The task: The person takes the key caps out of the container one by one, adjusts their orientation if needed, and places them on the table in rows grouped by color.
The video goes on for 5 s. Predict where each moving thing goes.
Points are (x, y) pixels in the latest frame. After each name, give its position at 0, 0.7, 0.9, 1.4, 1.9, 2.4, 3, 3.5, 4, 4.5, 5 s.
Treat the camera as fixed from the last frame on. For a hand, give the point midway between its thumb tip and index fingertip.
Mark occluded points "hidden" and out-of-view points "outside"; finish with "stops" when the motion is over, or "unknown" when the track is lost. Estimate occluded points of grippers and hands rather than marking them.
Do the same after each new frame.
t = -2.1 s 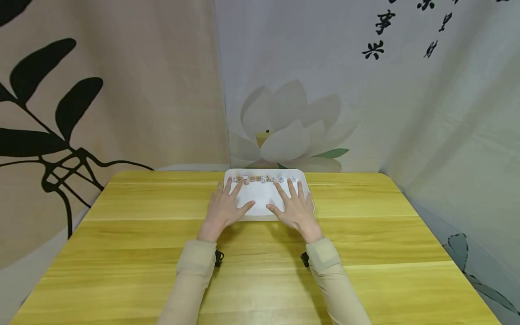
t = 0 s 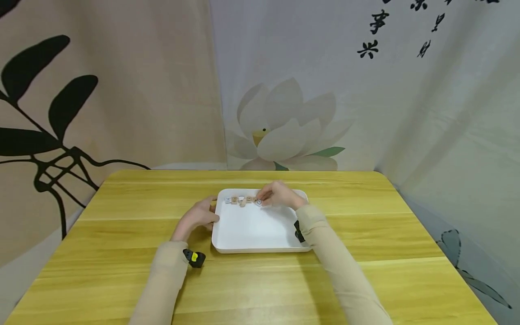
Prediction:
white keycap: (258, 202) (256, 204) (256, 200) (272, 183) (301, 181) (310, 201) stops
white keycap: (241, 199) (241, 199) (241, 199) (241, 199) (241, 199) (241, 199) (241, 199) (241, 199) (241, 199) (228, 204) (233, 207)
left hand: (213, 209) (209, 208) (209, 207) (209, 204) (201, 206) stops
right hand: (255, 202) (250, 204) (250, 200) (266, 185) (295, 182) (304, 201) (296, 181) (238, 183) (225, 198) (222, 206) (227, 208)

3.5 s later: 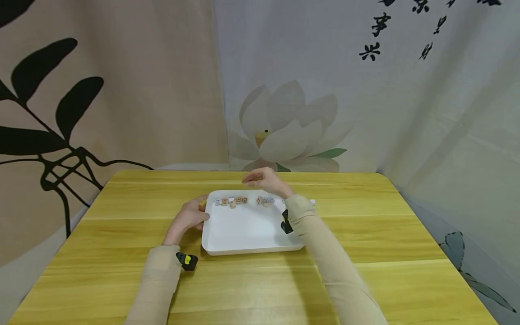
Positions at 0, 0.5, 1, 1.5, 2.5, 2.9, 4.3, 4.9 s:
white keycap: (232, 200) (232, 200) (231, 202) (236, 205) (248, 186) (283, 179) (322, 203) (323, 203)
right hand: (240, 183) (228, 198) (225, 206) (230, 209) (243, 186) (278, 179) (318, 198) (279, 172)

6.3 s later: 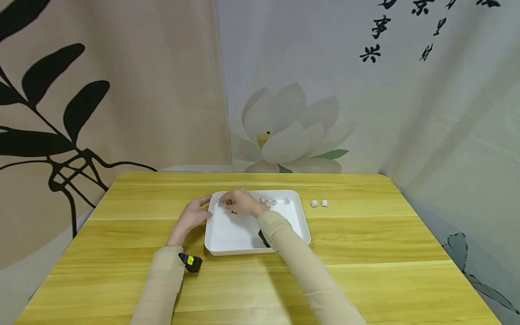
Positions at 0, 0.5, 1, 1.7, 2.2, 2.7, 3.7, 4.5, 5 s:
white keycap: (222, 204) (224, 207) (229, 204) (266, 188) (309, 185) (334, 199) stops
right hand: (217, 204) (221, 209) (223, 206) (259, 188) (304, 185) (327, 197) (319, 187) (265, 196) (268, 202)

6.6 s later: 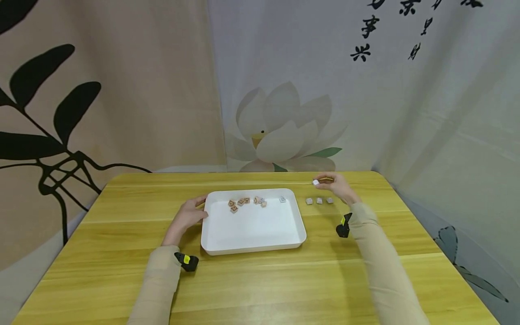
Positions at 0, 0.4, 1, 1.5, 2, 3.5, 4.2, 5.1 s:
white keycap: (315, 182) (337, 190) (341, 200) stops
white keycap: (262, 200) (262, 200) (262, 200) (262, 200) (262, 200) (261, 201) (260, 202) (277, 184)
right hand: (309, 182) (331, 190) (335, 199) (324, 181) (267, 183) (254, 202) (254, 202) (271, 183)

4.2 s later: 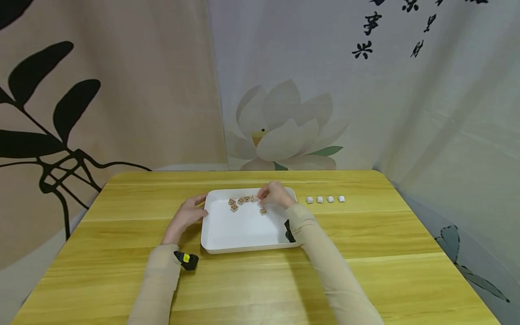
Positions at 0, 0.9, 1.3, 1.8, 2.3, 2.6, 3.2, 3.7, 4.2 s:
white keycap: (260, 200) (277, 183) (302, 180) (336, 183) (350, 195) stops
right hand: (254, 201) (271, 182) (296, 179) (331, 181) (344, 194) (344, 197) (345, 198) (337, 179) (288, 176)

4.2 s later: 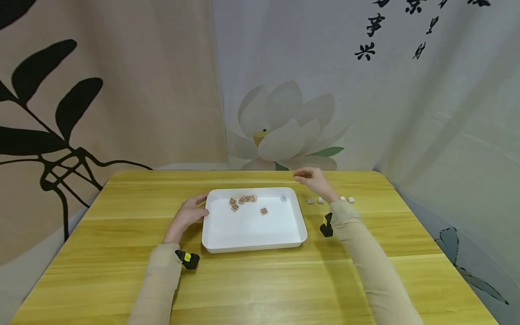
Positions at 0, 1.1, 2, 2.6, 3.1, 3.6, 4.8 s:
white keycap: (284, 198) (284, 198) (281, 198) (275, 190) (278, 184) (296, 177) (357, 199)
right hand: (289, 176) (272, 193) (280, 198) (270, 187) (273, 181) (290, 176) (352, 196)

